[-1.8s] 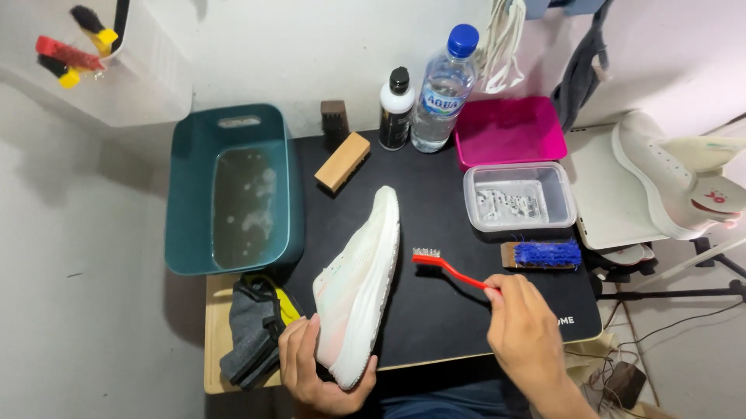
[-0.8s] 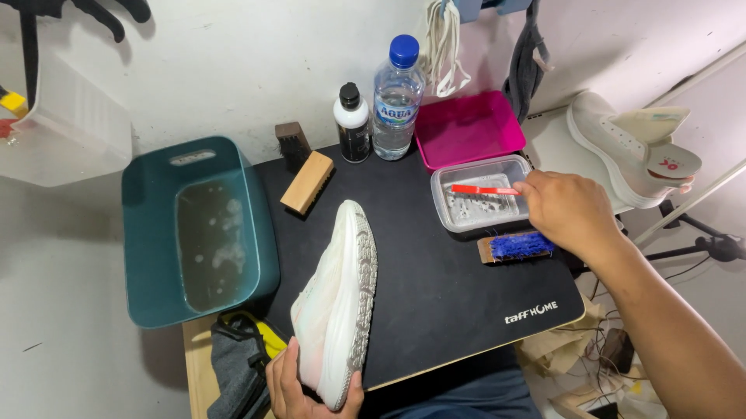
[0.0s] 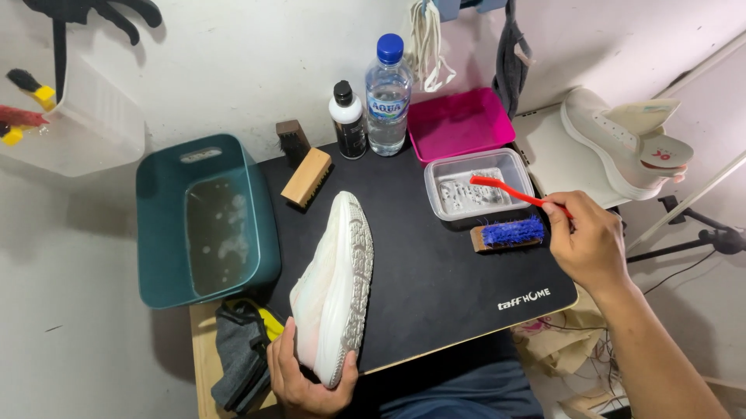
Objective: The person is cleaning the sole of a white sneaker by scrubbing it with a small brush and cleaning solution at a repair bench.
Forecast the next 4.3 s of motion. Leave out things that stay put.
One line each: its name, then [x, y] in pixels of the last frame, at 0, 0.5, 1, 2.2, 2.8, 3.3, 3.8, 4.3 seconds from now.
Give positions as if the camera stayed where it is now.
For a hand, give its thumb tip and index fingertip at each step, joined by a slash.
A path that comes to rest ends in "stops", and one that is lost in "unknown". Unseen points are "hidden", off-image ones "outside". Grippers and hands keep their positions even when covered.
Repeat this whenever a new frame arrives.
white sneaker with pastel pink side: [333, 291] [339, 301] [343, 301] [340, 318] [349, 310] stops
small red-handled brush: [521, 196] [534, 199] [516, 227] [396, 345] [397, 331] [390, 377] [397, 349] [398, 332]
left hand: [351, 354]/[290, 325] [355, 359]/[295, 328] [363, 361]/[299, 335] [378, 365]/[300, 327] [384, 358]/[312, 323] [382, 365]/[313, 320] [383, 367]/[320, 320] [385, 359]/[321, 321]
right hand: [551, 207]/[545, 208] [566, 212]/[561, 212] [532, 253]/[520, 254] [399, 288]/[432, 321] [388, 279]/[423, 307] [381, 307]/[414, 334] [389, 299]/[419, 324] [395, 285]/[421, 313]

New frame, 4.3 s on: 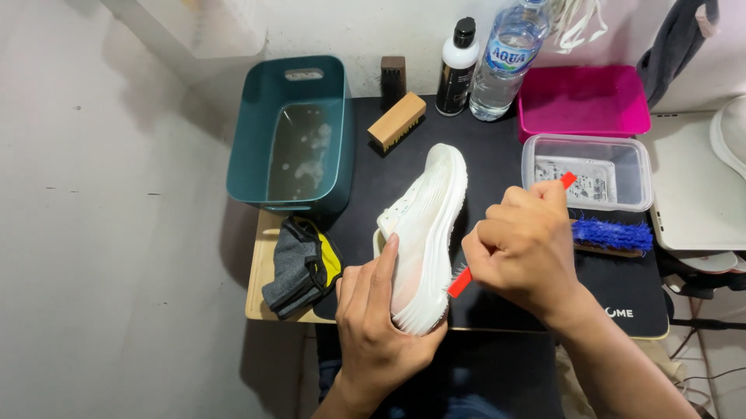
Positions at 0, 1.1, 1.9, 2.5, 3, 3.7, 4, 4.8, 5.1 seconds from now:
small red-handled brush: [465, 277] [455, 312] [442, 322] [449, 307] [443, 321] [456, 287] [455, 284] [454, 285] [448, 301]
right hand: [475, 230]/[497, 265] [475, 248]/[496, 284] [453, 248]/[481, 281] [458, 241]/[486, 278] [452, 249]/[482, 283] [466, 235]/[491, 272] [470, 233]/[490, 268] [464, 234]/[485, 272] [461, 245]/[485, 282]

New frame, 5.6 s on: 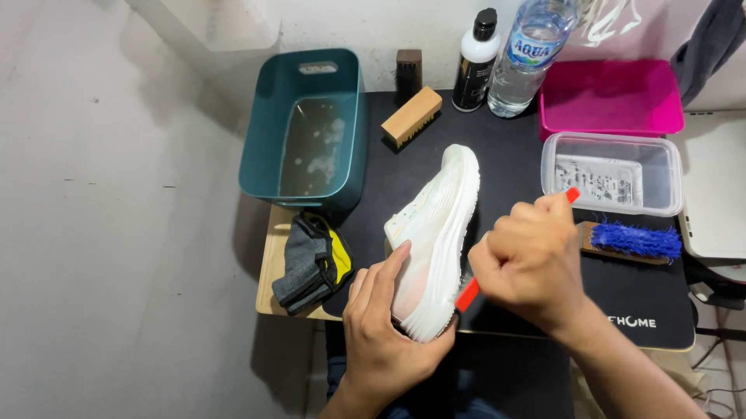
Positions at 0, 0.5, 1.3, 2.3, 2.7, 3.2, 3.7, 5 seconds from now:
small red-handled brush: [472, 290] [476, 280] [475, 277] [478, 274] [476, 267] [451, 278] [458, 278] [454, 309]
left hand: [453, 316]/[405, 247] [456, 316]/[410, 249] [421, 303]/[410, 275] [431, 308]/[419, 302] [423, 296]/[421, 277] [431, 306]/[415, 277] [442, 320]/[397, 280] [445, 318]/[388, 252]
right hand: [491, 239]/[508, 280] [498, 232]/[516, 273] [481, 247]/[515, 285] [479, 244]/[492, 287] [478, 244]/[492, 292] [461, 253]/[496, 289] [470, 255]/[501, 291] [467, 246]/[496, 293]

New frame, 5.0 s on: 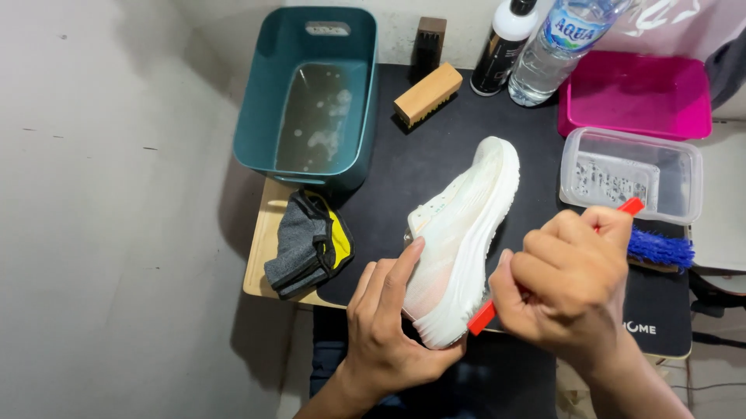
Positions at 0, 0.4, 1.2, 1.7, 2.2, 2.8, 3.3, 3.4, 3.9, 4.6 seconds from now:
white sneaker with pastel pink side: [463, 242] [473, 244] [469, 249] [475, 246] [470, 249] [470, 248] [471, 246] [471, 250] [464, 254] [450, 276]
small red-handled brush: [487, 312] [472, 356] [481, 346] [504, 314] [509, 303] [507, 299] [489, 339] [512, 296] [483, 347] [512, 263]
left hand: [469, 318]/[415, 242] [466, 332]/[434, 249] [457, 340]/[429, 248] [474, 336]/[438, 252] [479, 331]/[438, 254] [472, 330]/[437, 249] [471, 334]/[434, 252] [475, 333]/[435, 254] [470, 345]/[422, 255] [457, 372]/[404, 283]
right hand: [507, 244]/[537, 299] [486, 271]/[524, 318] [501, 266]/[533, 312] [524, 257]/[549, 310] [532, 248]/[556, 298] [527, 246]/[551, 293] [511, 263]/[542, 307] [532, 246]/[555, 291] [493, 274]/[526, 317] [524, 225]/[556, 275]

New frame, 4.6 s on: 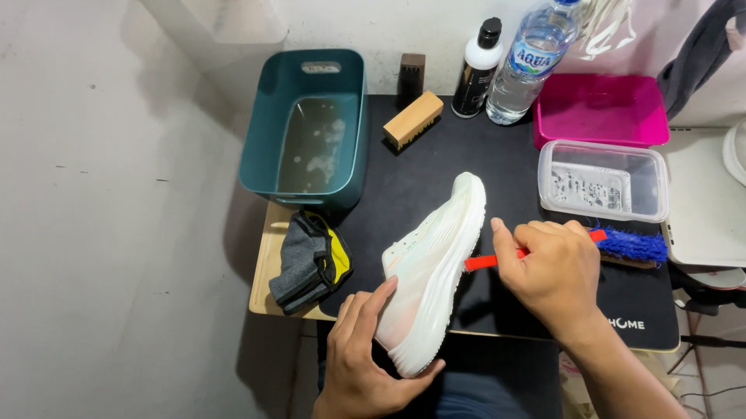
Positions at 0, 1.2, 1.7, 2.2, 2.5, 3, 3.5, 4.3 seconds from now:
white sneaker with pastel pink side: [432, 274] [459, 285] [467, 286] [466, 288] [469, 291] [468, 292] [466, 291] [459, 291]
small red-handled brush: [491, 261] [490, 281] [519, 246] [507, 265] [504, 279] [521, 244] [492, 290] [500, 275]
left hand: [445, 361]/[391, 282] [470, 373]/[435, 297] [476, 385]/[441, 303] [477, 402]/[442, 306] [475, 403]/[445, 309] [471, 401]/[446, 312] [452, 374]/[444, 311] [471, 399]/[437, 310]
right hand: [499, 226]/[530, 269] [520, 220]/[536, 260] [548, 206]/[558, 249] [530, 210]/[547, 248] [516, 219]/[542, 251] [533, 194]/[555, 232] [502, 229]/[528, 253] [520, 223]/[540, 262]

